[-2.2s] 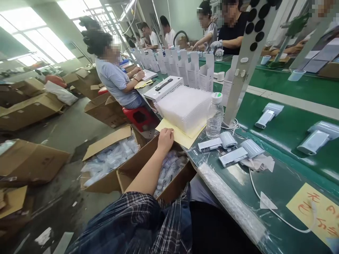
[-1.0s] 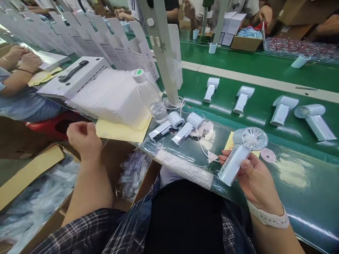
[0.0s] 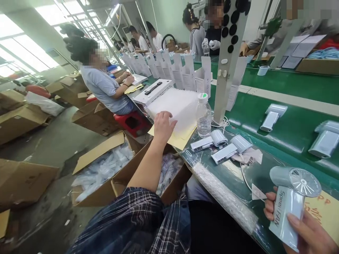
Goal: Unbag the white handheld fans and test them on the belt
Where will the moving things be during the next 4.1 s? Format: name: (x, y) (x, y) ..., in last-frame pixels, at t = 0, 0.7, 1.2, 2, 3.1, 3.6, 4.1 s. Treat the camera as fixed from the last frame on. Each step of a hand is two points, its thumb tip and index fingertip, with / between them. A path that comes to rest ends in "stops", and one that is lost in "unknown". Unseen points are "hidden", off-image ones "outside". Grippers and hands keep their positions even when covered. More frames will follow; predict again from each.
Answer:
pale blue handheld fan: (291, 200) (336, 232) (269, 193) outside hidden hidden hidden
pale blue handheld fan: outside outside outside outside hidden hidden (281, 159)
pale blue handheld fan: outside outside outside outside hidden hidden (308, 165)
clear bubble wrap bag: (172, 106) (248, 152) (237, 148) (311, 220) hidden hidden hidden
white charging cable: (247, 182) (247, 182) (247, 182) (247, 182) (247, 182) (247, 182) (275, 203)
left hand: (175, 120)/(173, 117) (266, 195)/(266, 192) (253, 163)/(258, 157) (324, 196)/outside unknown
right hand: (284, 208)/(275, 192) (328, 247)/(312, 227) (274, 211)/(271, 195) (280, 237)/(290, 247) unknown

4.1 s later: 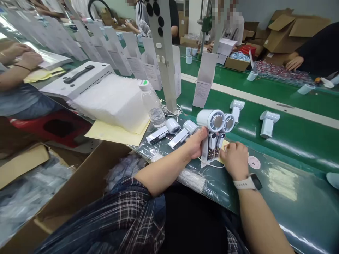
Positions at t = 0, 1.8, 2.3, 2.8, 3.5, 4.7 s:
pale blue handheld fan: (211, 134) (187, 136) (186, 138) (216, 132) stops
pale blue handheld fan: (224, 134) (202, 131) (198, 133) (209, 136) (228, 140) (228, 140)
pale blue handheld fan: (236, 109) (236, 109) (227, 110) (230, 139) (209, 146) (209, 148)
pale blue handheld fan: (269, 123) (269, 123) (248, 114) (229, 166) (250, 166) (238, 165)
white charging cable: (216, 167) (214, 179) stops
left hand: (202, 126)/(215, 136) (168, 128)/(194, 143) (172, 135)/(194, 146) (208, 176)/(211, 158) (214, 174)/(209, 157) (213, 164)/(211, 149)

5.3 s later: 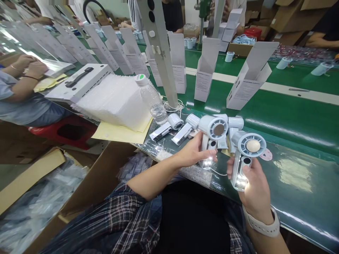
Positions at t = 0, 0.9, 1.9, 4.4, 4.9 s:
pale blue handheld fan: (213, 138) (233, 148) (248, 155) (280, 170) outside
pale blue handheld fan: (246, 157) (263, 167) (277, 170) hidden outside
left hand: (219, 153)/(212, 138) (242, 169)/(238, 161) (235, 156)/(227, 147) (257, 197)/(253, 138) (223, 128)/(223, 115)
right hand: (243, 162)/(237, 155) (266, 159)/(244, 156) (276, 161)/(265, 148) (233, 189)/(254, 139) (319, 163)/outside

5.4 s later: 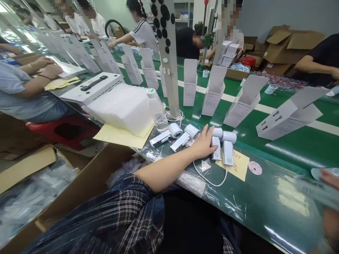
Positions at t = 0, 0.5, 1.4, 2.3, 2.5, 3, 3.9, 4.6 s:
pale blue handheld fan: (216, 143) (220, 144) (212, 144) (250, 143) (236, 135) (173, 126) (174, 124) (186, 132)
pale blue handheld fan: (229, 147) (229, 147) (224, 148) (232, 137) (225, 132) (205, 128) (204, 128) (210, 133)
pale blue handheld fan: (313, 180) (309, 175) (329, 183) (329, 183) (329, 183) hidden hidden hidden
white charging cable: (211, 183) (211, 183) (211, 183) (200, 173) (200, 171) (197, 173) (199, 180) (198, 182)
left hand: (217, 148)/(213, 128) (219, 145)/(211, 119) (218, 132)/(222, 142) (200, 113)/(214, 134) (194, 112)/(209, 134) (190, 131)/(209, 142) (181, 130)/(205, 143) (185, 138)/(209, 150)

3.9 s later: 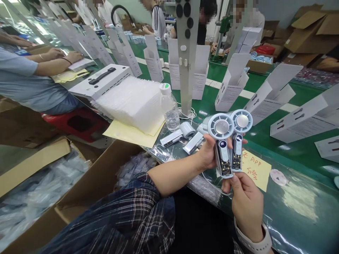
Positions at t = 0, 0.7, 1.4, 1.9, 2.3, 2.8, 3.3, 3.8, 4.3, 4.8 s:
pale blue handheld fan: (222, 142) (226, 150) (187, 144) (151, 163) (196, 185) (194, 194) (224, 211) (221, 170) (220, 168) (217, 166)
pale blue handheld fan: (239, 137) (247, 144) (194, 126) (151, 155) (201, 193) (207, 201) (236, 197) (266, 193) (256, 185) (256, 187)
white charging cable: (218, 190) (218, 192) (212, 185) stops
small whitish wiping cloth: hidden hidden hidden (210, 145) (224, 171) (213, 164) (231, 144) stops
left hand: (204, 135)/(227, 149) (208, 145)/(231, 157) (161, 153)/(196, 150) (133, 158)/(160, 168) (192, 162)/(202, 193) (199, 165)/(202, 194) (206, 211)/(212, 184) (229, 198)/(225, 175) (226, 194)/(223, 176) (224, 193)/(222, 174)
right hand: (230, 172)/(225, 186) (236, 174)/(232, 185) (233, 184)/(233, 189) (212, 139)/(214, 143) (207, 161)/(200, 145) (211, 149)/(207, 152) unknown

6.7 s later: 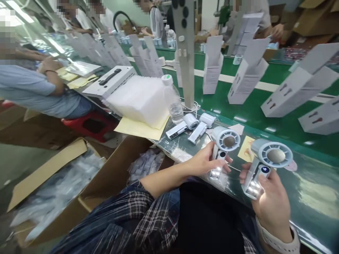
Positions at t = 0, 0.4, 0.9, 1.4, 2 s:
pale blue handheld fan: (222, 150) (230, 150) (240, 157) (237, 152) (235, 154)
pale blue handheld fan: (266, 166) (258, 163) (268, 169) (285, 180) (280, 178)
left hand: (230, 164)/(223, 150) (225, 153)/(221, 149) (247, 167)/(246, 169) (236, 155)/(240, 152) (235, 156)/(233, 152)
right hand: (256, 171)/(253, 165) (261, 166)/(244, 160) (276, 167)/(254, 166) (307, 182)/(263, 161) (296, 175)/(254, 156)

